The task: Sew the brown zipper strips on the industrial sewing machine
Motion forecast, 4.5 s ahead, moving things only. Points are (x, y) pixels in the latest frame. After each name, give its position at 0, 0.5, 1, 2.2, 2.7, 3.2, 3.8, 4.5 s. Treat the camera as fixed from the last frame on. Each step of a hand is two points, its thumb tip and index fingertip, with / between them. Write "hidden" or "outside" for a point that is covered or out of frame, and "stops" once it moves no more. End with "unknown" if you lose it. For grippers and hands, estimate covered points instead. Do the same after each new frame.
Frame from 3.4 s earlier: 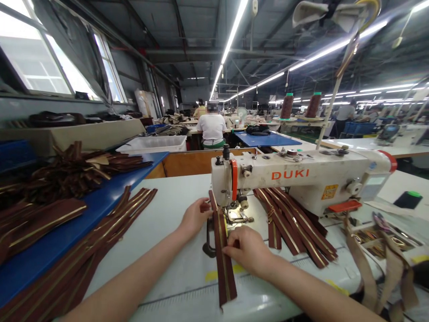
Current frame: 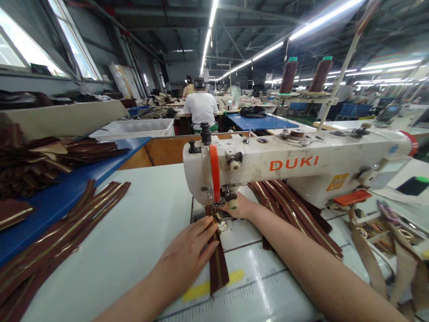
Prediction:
left hand: (217, 243)/(219, 226) (215, 240)/(219, 224) (215, 244)/(218, 226) (216, 243)/(219, 227) (216, 241)/(219, 224) (218, 263)/(220, 242) (218, 297)/(229, 283) (211, 297)/(229, 282)

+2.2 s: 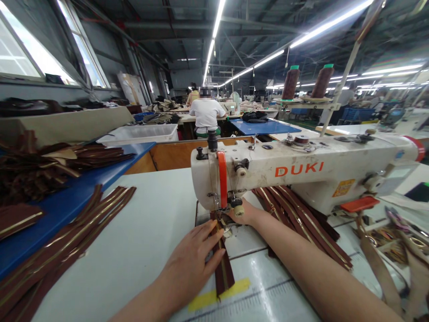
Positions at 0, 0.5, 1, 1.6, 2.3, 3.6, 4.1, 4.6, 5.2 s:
brown zipper strip with gold teeth: (221, 243) (220, 242) (219, 240) (221, 253) (222, 251) (220, 243) (219, 240) (218, 224) (219, 228)
left hand: (221, 249)/(224, 232) (221, 247)/(224, 230) (224, 270)/(225, 248) (225, 306)/(236, 291) (217, 306)/(235, 290) (219, 307)/(236, 289) (219, 303)/(235, 283) (221, 267)/(230, 251) (219, 278)/(228, 257)
right hand: (215, 211)/(212, 207) (218, 208)/(213, 206) (236, 212)/(232, 216) (241, 286)/(234, 294) (238, 298)/(233, 294) (226, 254)/(229, 256) (226, 250)/(231, 254) (225, 235)/(228, 239) (231, 258)/(231, 259)

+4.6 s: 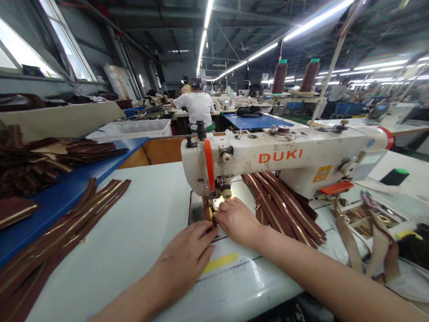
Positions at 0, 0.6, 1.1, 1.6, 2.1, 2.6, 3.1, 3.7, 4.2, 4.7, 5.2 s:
brown zipper strip with gold teeth: (209, 209) (210, 213) (208, 208) (206, 202) (205, 204) (191, 211) (185, 224) (168, 278) (152, 265) (130, 274) (130, 276)
left hand: (211, 244)/(220, 232) (209, 253)/(218, 237) (210, 238)/(213, 225) (206, 220)/(211, 213) (205, 219)/(211, 212) (184, 271)/(197, 250) (185, 238)/(197, 237) outside/(135, 306) (76, 301)/(125, 266) (191, 244)/(206, 243) (191, 240)/(203, 240)
right hand: (216, 219)/(219, 222) (221, 238)/(221, 239) (219, 227)/(219, 228) (217, 221)/(220, 224) (218, 220)/(219, 225) (218, 222)/(218, 230) (222, 249)/(220, 253) (215, 254)/(227, 247) (186, 233)/(189, 237) (213, 220)/(208, 222) (211, 226)/(208, 229)

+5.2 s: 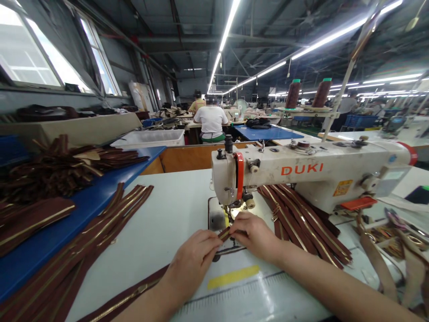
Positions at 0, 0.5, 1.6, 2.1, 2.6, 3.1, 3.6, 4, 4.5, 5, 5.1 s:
brown zipper strip with gold teeth: (161, 276) (162, 275) (166, 272) (228, 288) (223, 291) (229, 290) (236, 285) (234, 287) (236, 280) (236, 276) (235, 276)
left hand: (215, 246)/(225, 247) (212, 246)/(225, 245) (209, 250)/(229, 239) (224, 248)/(236, 252) (219, 255)/(235, 246) (216, 253)/(233, 242) (224, 243)/(236, 234) (222, 254)/(236, 239) (228, 241)/(239, 230) (229, 235)/(239, 226) (229, 234)/(239, 225)
right hand: (231, 234)/(229, 237) (233, 230)/(231, 236) (232, 229)/(232, 232) (232, 229)/(232, 230) (232, 228)/(232, 230) (241, 230)/(236, 234) (239, 248)/(235, 247) (239, 253)/(239, 257) (240, 245)/(239, 248) (238, 241)/(238, 241) (238, 241)/(238, 240)

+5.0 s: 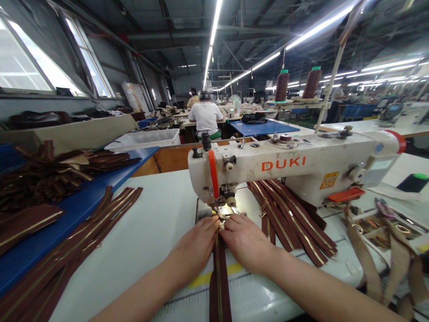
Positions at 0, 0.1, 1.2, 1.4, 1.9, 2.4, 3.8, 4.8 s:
brown zipper strip with gold teeth: (220, 276) (219, 275) (221, 273) (222, 271) (224, 280) (229, 283) (227, 290) (227, 292)
left hand: (215, 234)/(225, 224) (214, 233)/(225, 224) (212, 237)/(221, 229) (214, 236)/(222, 228) (217, 280)/(230, 264) (229, 300)/(240, 278) (219, 266)/(232, 262) (220, 267)/(232, 261)
right hand: (223, 241)/(224, 240) (224, 240)/(224, 240) (224, 237)/(222, 238) (224, 234)/(222, 235) (232, 250)/(230, 257) (236, 264)/(231, 275) (236, 274)/(229, 267) (236, 269)/(232, 264)

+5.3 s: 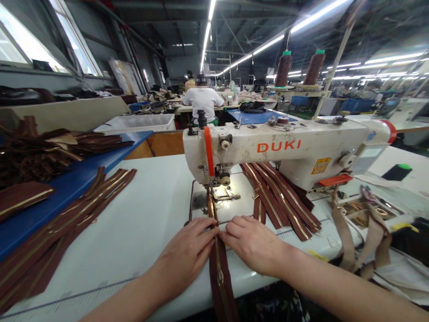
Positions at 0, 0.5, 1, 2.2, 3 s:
brown zipper strip with gold teeth: (219, 261) (219, 260) (217, 251) (210, 240) (179, 255)
left hand: (210, 239)/(222, 233) (211, 241)/(223, 232) (208, 234)/(221, 227) (208, 216)/(216, 208) unknown
right hand: (227, 245)/(225, 242) (226, 248)/(227, 247) (225, 240)/(226, 241) (222, 209)/(219, 210) (194, 241)/(186, 222)

